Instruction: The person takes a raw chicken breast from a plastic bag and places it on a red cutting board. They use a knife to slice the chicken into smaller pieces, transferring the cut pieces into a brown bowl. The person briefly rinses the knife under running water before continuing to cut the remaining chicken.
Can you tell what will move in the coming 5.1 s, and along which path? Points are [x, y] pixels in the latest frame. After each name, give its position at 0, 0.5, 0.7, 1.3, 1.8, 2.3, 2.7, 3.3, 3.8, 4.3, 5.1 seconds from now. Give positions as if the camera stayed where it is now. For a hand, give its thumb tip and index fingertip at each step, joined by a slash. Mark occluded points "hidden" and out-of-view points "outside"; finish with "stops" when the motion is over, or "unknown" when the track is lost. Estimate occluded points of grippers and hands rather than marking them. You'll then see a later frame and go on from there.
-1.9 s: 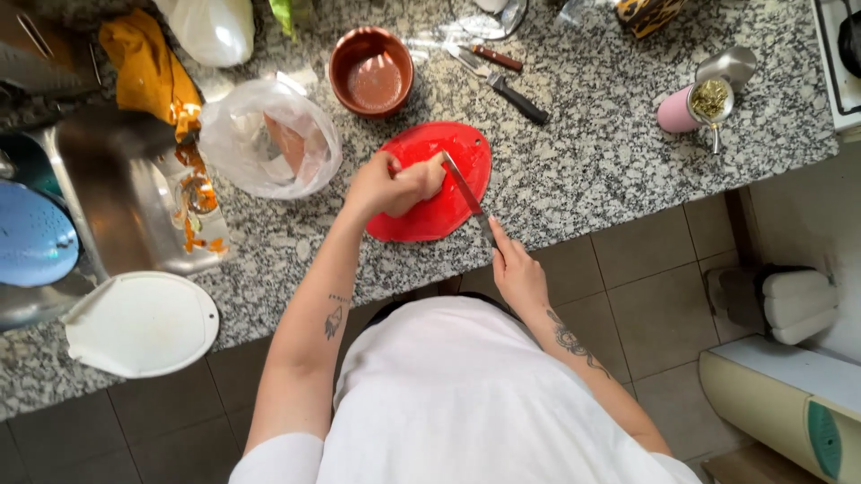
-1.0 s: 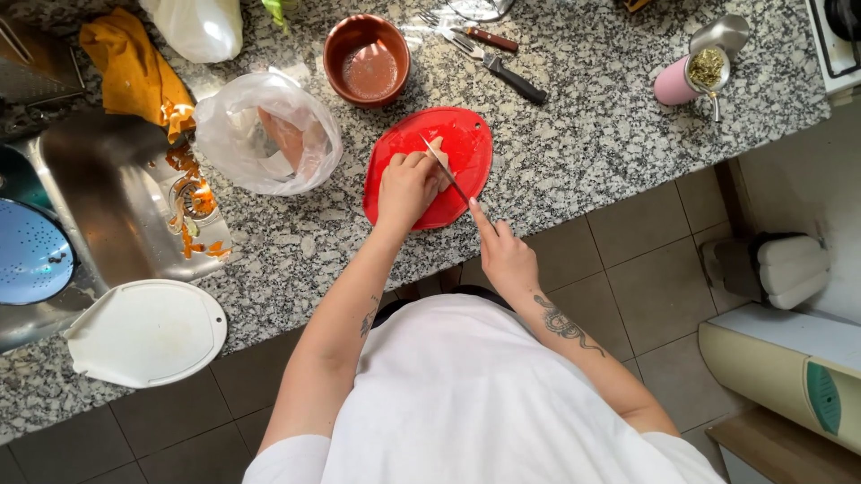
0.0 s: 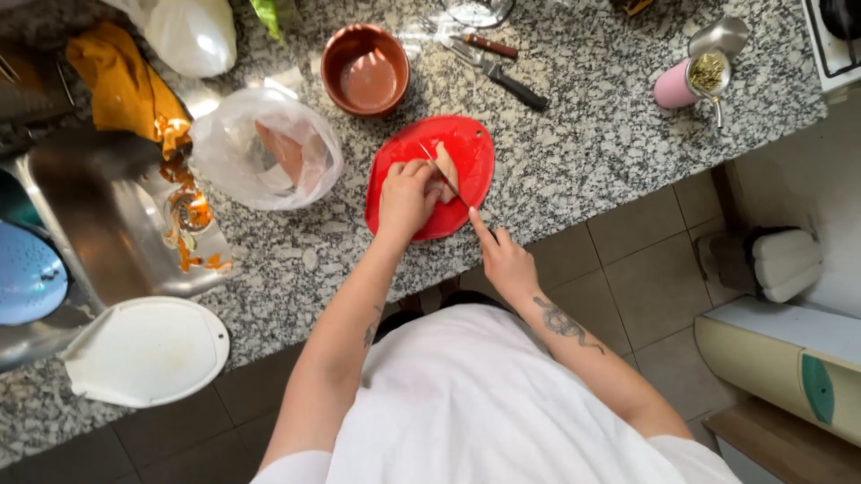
large kitchen knife with black handle: [460, 198] [452, 204] [432, 171] [452, 209] [441, 209] [444, 217] [443, 215] [457, 186] [467, 176] [466, 193] [442, 172]
raw chicken breast: [433, 183] [423, 195] [422, 200] [423, 198] [417, 208] [417, 210] [417, 211] [420, 200] [430, 181] [434, 179] [430, 186]
left hand: [435, 194]/[433, 173] [429, 196]/[424, 174] [427, 196]/[423, 176] [427, 197]/[422, 179] [419, 200]/[413, 184] [418, 200]/[410, 183] [416, 202]/[409, 186] [428, 213]/[416, 186] [440, 198]/[428, 164] [439, 191]/[434, 167] [434, 199]/[431, 177]
right hand: [488, 245]/[471, 214] [477, 250]/[462, 217] [454, 220]/[441, 189] [481, 257]/[463, 225] [471, 256]/[452, 225] [469, 263]/[453, 229] [474, 260]/[453, 231] [490, 230]/[469, 203] [493, 221]/[476, 192] [494, 240]/[477, 209] [467, 221]/[450, 191]

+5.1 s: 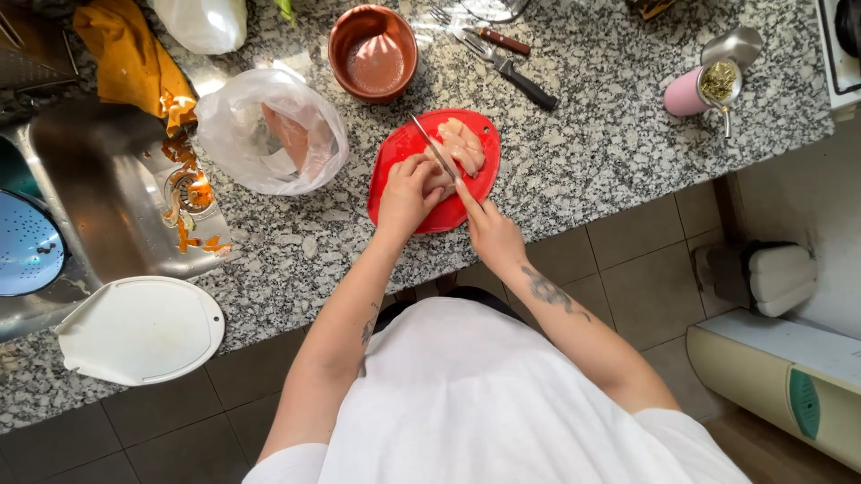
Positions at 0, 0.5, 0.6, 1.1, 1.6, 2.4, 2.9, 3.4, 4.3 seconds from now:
large kitchen knife with black handle: [448, 167] [459, 190] [466, 195] [454, 200] [457, 210] [444, 193] [446, 196] [427, 182] [421, 180]
raw chicken breast: [435, 180] [434, 182] [435, 181] [426, 188] [427, 190] [424, 192] [421, 190] stops
left hand: [438, 193]/[436, 171] [437, 196]/[432, 172] [436, 195]/[430, 173] [432, 198]/[425, 173] [430, 198]/[422, 174] [429, 202]/[422, 182] [423, 207]/[417, 184] stops
right hand: [470, 217]/[455, 186] [486, 239]/[468, 208] [497, 241]/[479, 210] [480, 245]/[462, 216] [484, 257]/[465, 224] [469, 240]/[451, 210] [474, 242]/[456, 211] [456, 237]/[438, 204] [451, 229]/[432, 197]

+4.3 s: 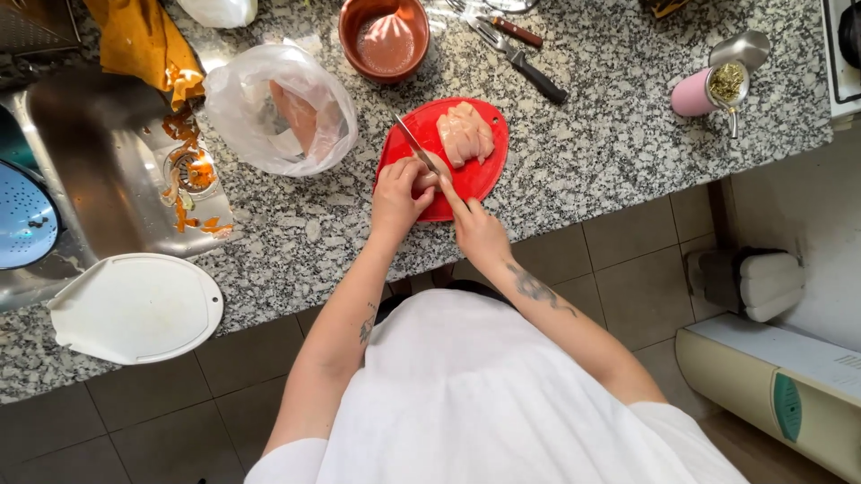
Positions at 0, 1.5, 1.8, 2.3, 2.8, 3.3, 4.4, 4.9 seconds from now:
large kitchen knife with black handle: [430, 164] [467, 174] [470, 176] [463, 188] [458, 182] [439, 163] [443, 183] [460, 171]
left hand: [428, 190]/[423, 172] [423, 165]/[398, 171] [434, 183]/[435, 168] [433, 173]/[430, 157] [431, 171]/[430, 157] [429, 174]/[427, 161] [421, 178]/[421, 164] [443, 182]/[431, 159]
right hand: [459, 215]/[441, 182] [490, 218]/[476, 187] [492, 222]/[480, 189] [488, 234]/[470, 201] [485, 228]/[468, 197] [459, 210]/[448, 177] [468, 234]/[451, 200] [482, 222]/[471, 187]

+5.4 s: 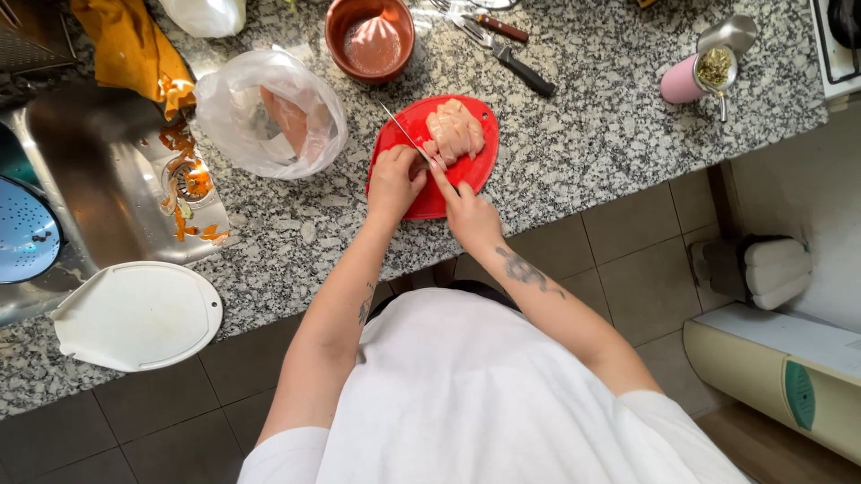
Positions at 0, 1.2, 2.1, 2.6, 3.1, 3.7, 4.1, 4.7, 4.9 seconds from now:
large kitchen knife with black handle: [422, 152] [444, 184] [444, 162] [432, 173] [438, 170] [417, 153] [457, 158] [462, 183] [464, 176]
raw chicken breast: [413, 167] [410, 171] [404, 173] [408, 170] [409, 169] [407, 171] [418, 165] [422, 182] [421, 180]
left hand: [421, 173]/[418, 158] [417, 174]/[415, 165] [414, 172]/[412, 166] [416, 173]/[414, 162] [417, 167]/[415, 161] [418, 174]/[411, 162] [429, 164]/[422, 134] [425, 195]/[418, 151] [426, 198]/[409, 149]
right hand: [450, 200]/[433, 168] [470, 229]/[452, 197] [470, 211]/[453, 179] [461, 221]/[443, 190] [469, 217]/[450, 186] [446, 203]/[427, 170] [477, 211]/[468, 174] [489, 228]/[473, 198] [494, 222]/[478, 191]

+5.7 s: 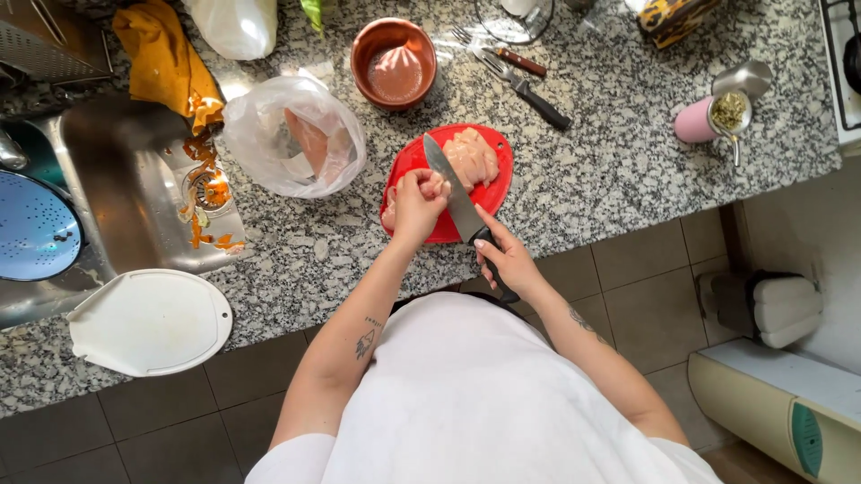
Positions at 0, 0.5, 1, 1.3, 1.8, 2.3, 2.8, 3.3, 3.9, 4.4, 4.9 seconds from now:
large kitchen knife with black handle: [464, 215] [420, 63] [505, 127] [497, 199] [473, 214] [471, 217] [462, 201] [487, 188] [507, 184] [469, 182] [462, 202]
handful of diced chicken: [435, 187] [400, 68] stops
left hand: [449, 192]/[430, 176] [393, 110]/[386, 64] [446, 182]/[452, 169] [437, 209]/[426, 193] [449, 200]/[447, 193] [447, 202]/[446, 192] [453, 207]/[451, 198] [449, 205]/[444, 183] [452, 191]/[446, 183] [190, 200]/[188, 187] [445, 215]/[449, 190]
right hand: [479, 242]/[477, 206] [451, 118]/[436, 79] [516, 180]/[520, 143] [515, 243]/[511, 213] [497, 264]/[486, 235] [493, 264]/[479, 231] [486, 246]/[470, 216] [500, 232]/[494, 203] [519, 228]/[535, 203] [491, 226]/[503, 201] [486, 229]/[489, 211]

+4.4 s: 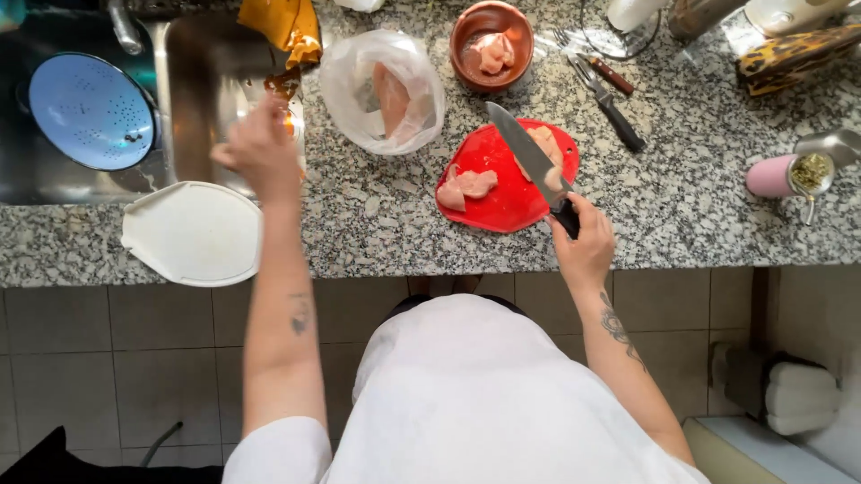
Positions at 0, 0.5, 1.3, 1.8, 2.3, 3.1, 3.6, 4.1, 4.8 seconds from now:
large kitchen knife with black handle: [541, 171] [527, 190] [600, 232] [538, 223] [575, 193] [560, 205] [595, 205] [609, 197] [598, 209]
left hand: [277, 120]/[280, 106] [511, 195]/[523, 171] [509, 181]/[508, 177] [509, 194]/[508, 187] [513, 189]/[512, 179] [505, 162]/[506, 151] [512, 134]/[511, 126] [493, 52]/[487, 46] [516, 70]/[525, 66]
right hand: [549, 219]/[570, 197] [543, 222]/[553, 204] [601, 269]/[608, 250] [547, 269]/[547, 238] [579, 241]/[587, 210] [570, 255]/[571, 225] [598, 256]/[606, 228] [613, 249]/[621, 222] [602, 258]/[611, 230]

